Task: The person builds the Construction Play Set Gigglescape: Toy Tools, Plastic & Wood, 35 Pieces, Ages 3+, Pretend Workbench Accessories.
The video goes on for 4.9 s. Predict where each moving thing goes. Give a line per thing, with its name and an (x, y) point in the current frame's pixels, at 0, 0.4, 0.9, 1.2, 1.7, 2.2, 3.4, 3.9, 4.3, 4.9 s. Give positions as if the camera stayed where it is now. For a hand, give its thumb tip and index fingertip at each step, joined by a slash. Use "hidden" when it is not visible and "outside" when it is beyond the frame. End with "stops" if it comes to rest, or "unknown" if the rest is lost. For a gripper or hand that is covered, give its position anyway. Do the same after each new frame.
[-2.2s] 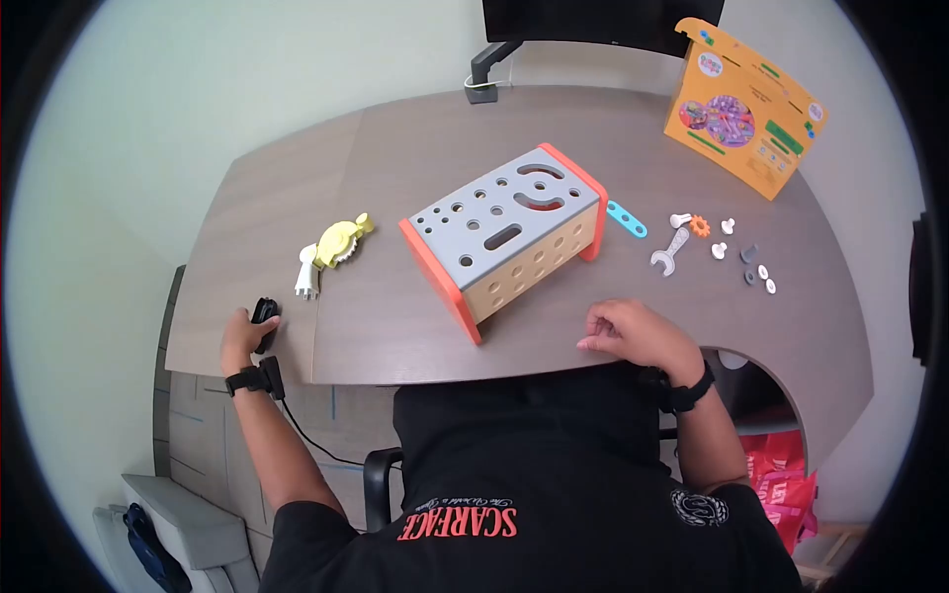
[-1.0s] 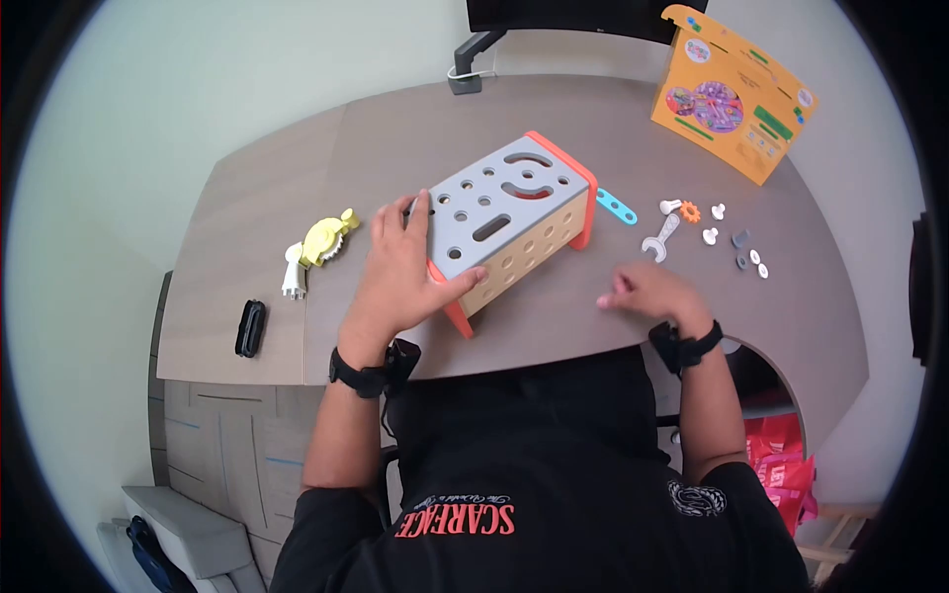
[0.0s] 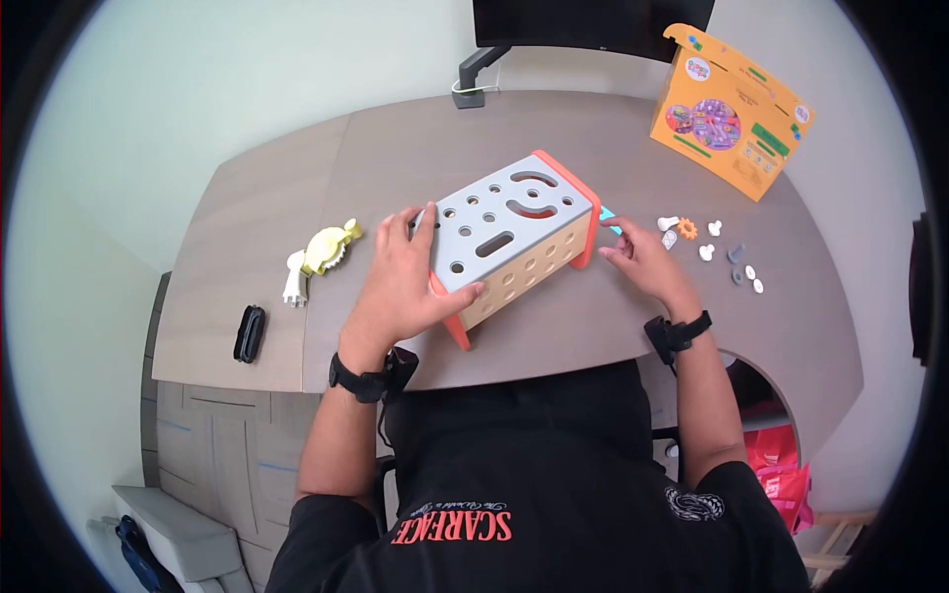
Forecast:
right hand: (605, 250)/(608, 228) (593, 233)/(602, 228) (592, 221)/(603, 225) (591, 223)/(601, 225) (590, 240)/(601, 226) (587, 251)/(594, 229) (584, 246)/(588, 237) (578, 257)/(578, 255) (578, 265)/(586, 268) (592, 315)/(587, 271)

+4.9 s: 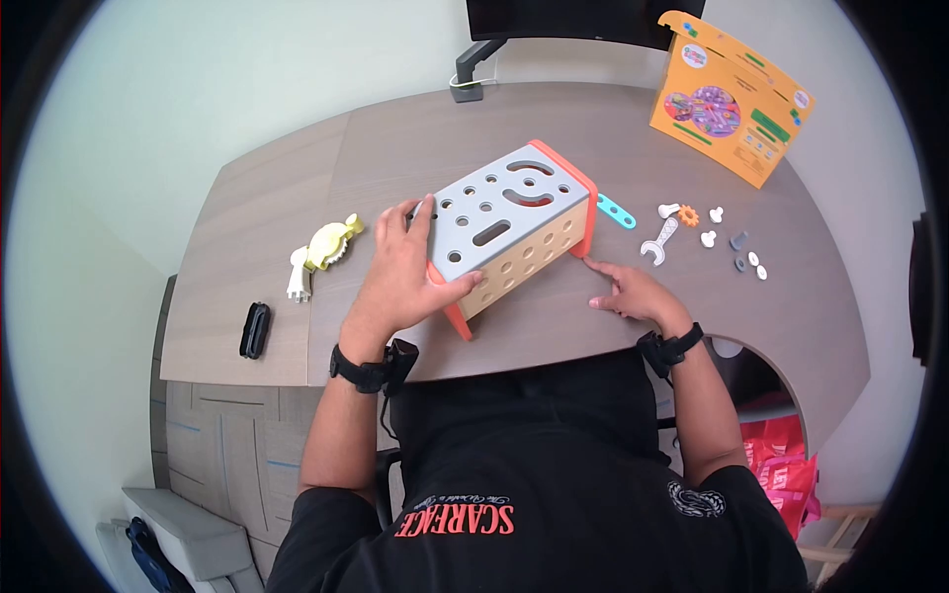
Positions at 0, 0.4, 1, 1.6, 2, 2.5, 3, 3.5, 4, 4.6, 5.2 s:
gray toy bolt: (738, 240) (738, 240) (738, 240) (738, 240) (738, 240) (738, 240) (738, 240) (735, 222) (638, 244) (556, 244) (552, 238)
right hand: (593, 305)/(587, 260) (592, 312)/(587, 260) (594, 310)/(586, 259) (593, 309)/(587, 260) (626, 285)/(621, 262) (724, 238)/(732, 228) (755, 237)/(761, 225) (733, 210)/(743, 220) (630, 231)/(620, 249) (560, 254)/(569, 259) (556, 246)/(572, 261)

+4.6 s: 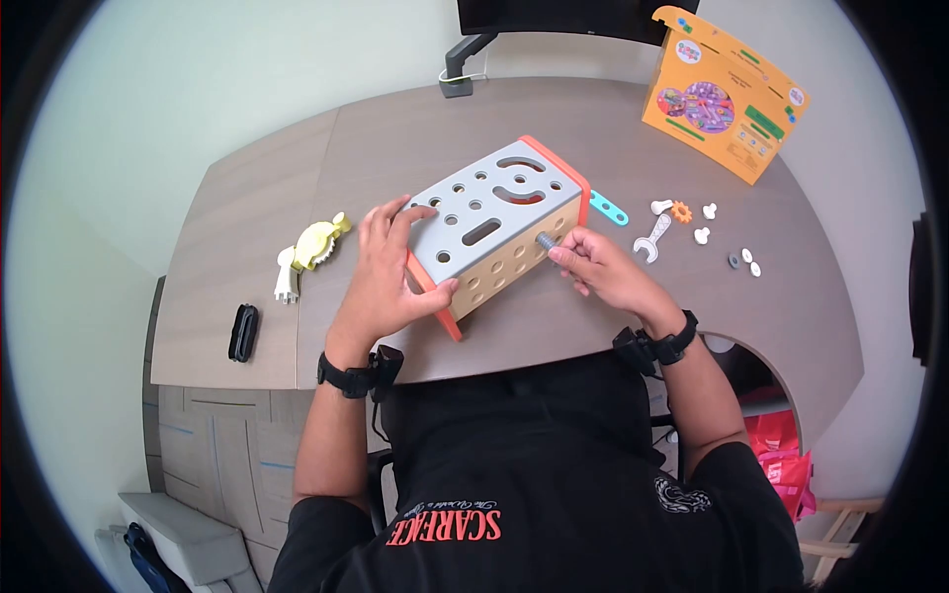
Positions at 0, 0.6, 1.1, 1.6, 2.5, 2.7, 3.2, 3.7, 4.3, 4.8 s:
wooden toy workbench: (486, 231) (485, 230) (486, 231) (479, 227) (507, 184) (504, 202) (508, 240) (513, 249) (519, 249) (521, 252)
gray toy bolt: (547, 245) (543, 238) hidden hidden (457, 203) (424, 205) (463, 216) hidden hidden hidden
gray toy nut: (733, 261) (733, 261) hidden hidden (663, 248) (649, 251) (622, 237) (485, 221) (489, 233) (492, 233)
left hand: (451, 287)/(429, 215) (448, 288)/(431, 213) (565, 281)/(570, 212) (534, 245)/(561, 189) (494, 215)/(436, 112) (476, 206)/(400, 121) (458, 233)/(443, 165) (467, 240)/(452, 181) (481, 230)/(466, 184) (481, 230)/(462, 184)
right hand: (551, 253)/(560, 258) (547, 245)/(563, 259) (728, 252)/(737, 245) (722, 266)/(728, 254) (659, 256)/(653, 241) (644, 257)/(636, 241) (631, 229)/(605, 221) (494, 213)/(482, 206) (486, 198)/(494, 242) (491, 195)/(492, 244)

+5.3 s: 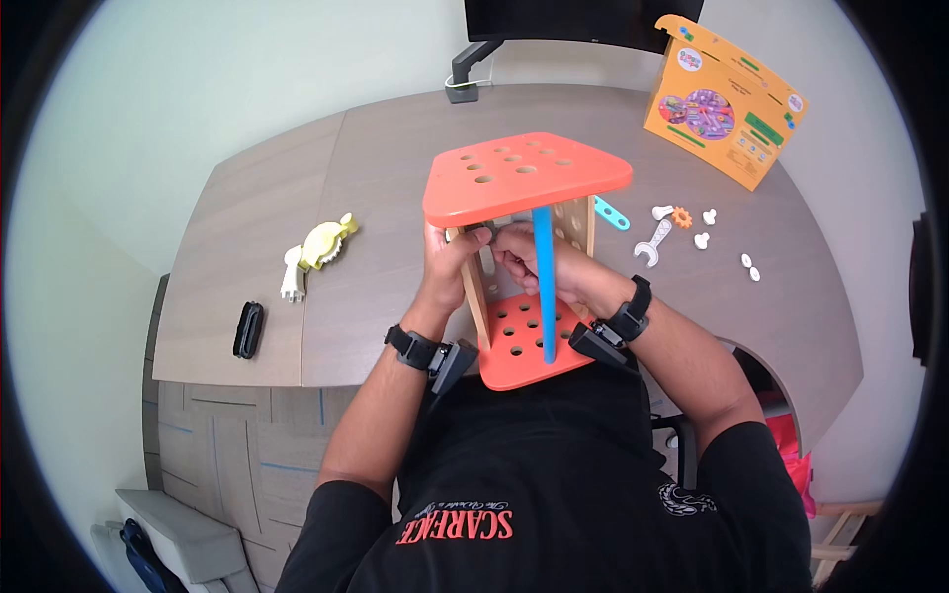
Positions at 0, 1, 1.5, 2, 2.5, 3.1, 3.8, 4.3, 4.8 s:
right hand: (494, 237)/(505, 262) (497, 207)/(498, 242) (490, 207)/(492, 240) (490, 209)/(496, 245) (486, 208)/(488, 243) (489, 225)/(491, 249) (488, 216)/(489, 247) (487, 226)/(492, 249) (482, 225)/(483, 246)

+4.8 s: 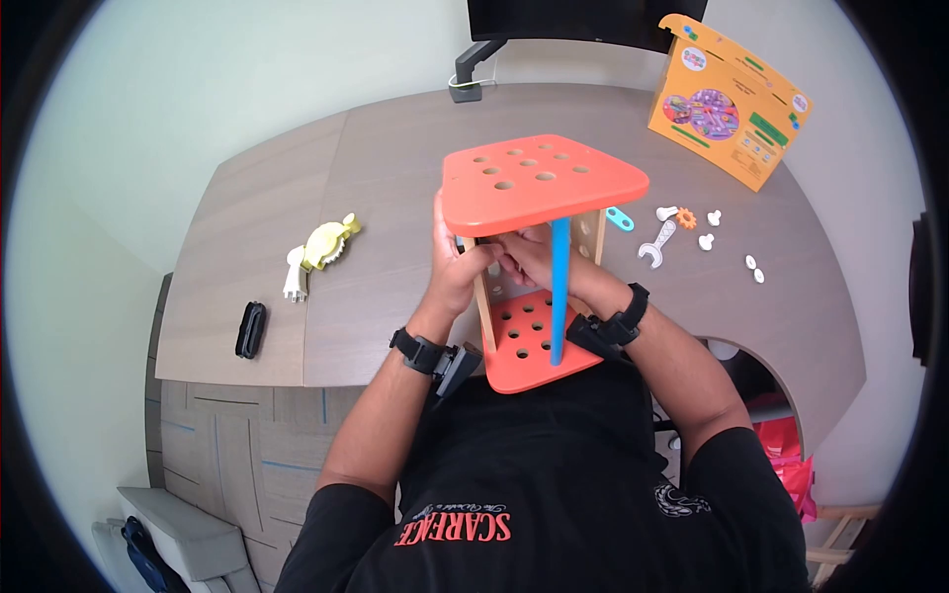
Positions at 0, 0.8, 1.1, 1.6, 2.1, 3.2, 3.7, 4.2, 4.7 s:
wooden toy workbench: (534, 252) (537, 256) (536, 257) (533, 253) (530, 231) (467, 221) (476, 221) (487, 229) (497, 230)
gray toy bolt: hidden hidden hidden hidden (443, 223) hidden (511, 237) (537, 240) (543, 243)
left hand: (492, 249)/(472, 183) (491, 255)/(479, 189) (490, 256)/(478, 189) (486, 254)/(471, 186) (491, 224)/(440, 154) (513, 244)/(518, 169) (516, 272)/(518, 180) (455, 285)/(439, 199) (463, 283)/(446, 202)
right hand: (485, 226)/(486, 248) (488, 218)/(496, 259) (485, 230)/(490, 259) (482, 220)/(484, 253) (531, 223)/(510, 242) (554, 256)/(553, 198) (562, 258)/(561, 202) (570, 263)/(569, 204) (573, 261)/(571, 203)

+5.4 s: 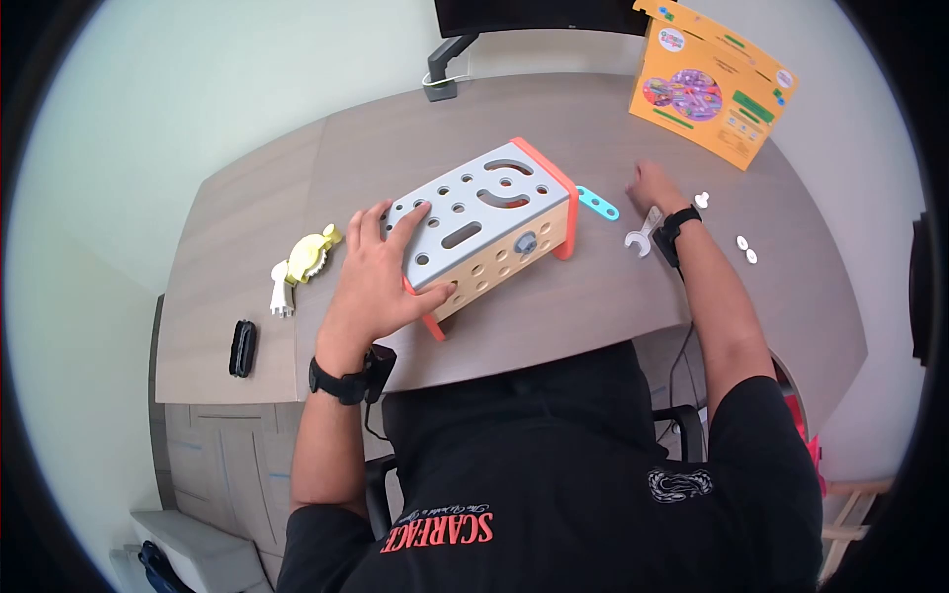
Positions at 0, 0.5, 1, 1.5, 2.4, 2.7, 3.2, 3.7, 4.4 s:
orange toy gear: (673, 203) (673, 203) (673, 203) (673, 197) (497, 258) (479, 242) (483, 247) (506, 261) (486, 293)
long white toy peg: hidden hidden (672, 171) (656, 181) (537, 258) (540, 258) (508, 261) (504, 261) (484, 288)
left hand: (440, 291)/(419, 210) (444, 291)/(422, 208) (445, 289)/(423, 208) (445, 289)/(424, 209) (499, 253)/(490, 233) (464, 230)/(473, 222) (473, 242)/(477, 224) (494, 277)/(499, 246) (448, 239)/(410, 191)
right hand: (633, 190)/(638, 178) (673, 163)/(671, 154) (675, 170)/(675, 162) (686, 215)/(686, 193) (523, 277)/(517, 232) (531, 301)/(518, 241) (519, 280)/(505, 252) (512, 273)/(499, 241) (497, 291)/(494, 279)

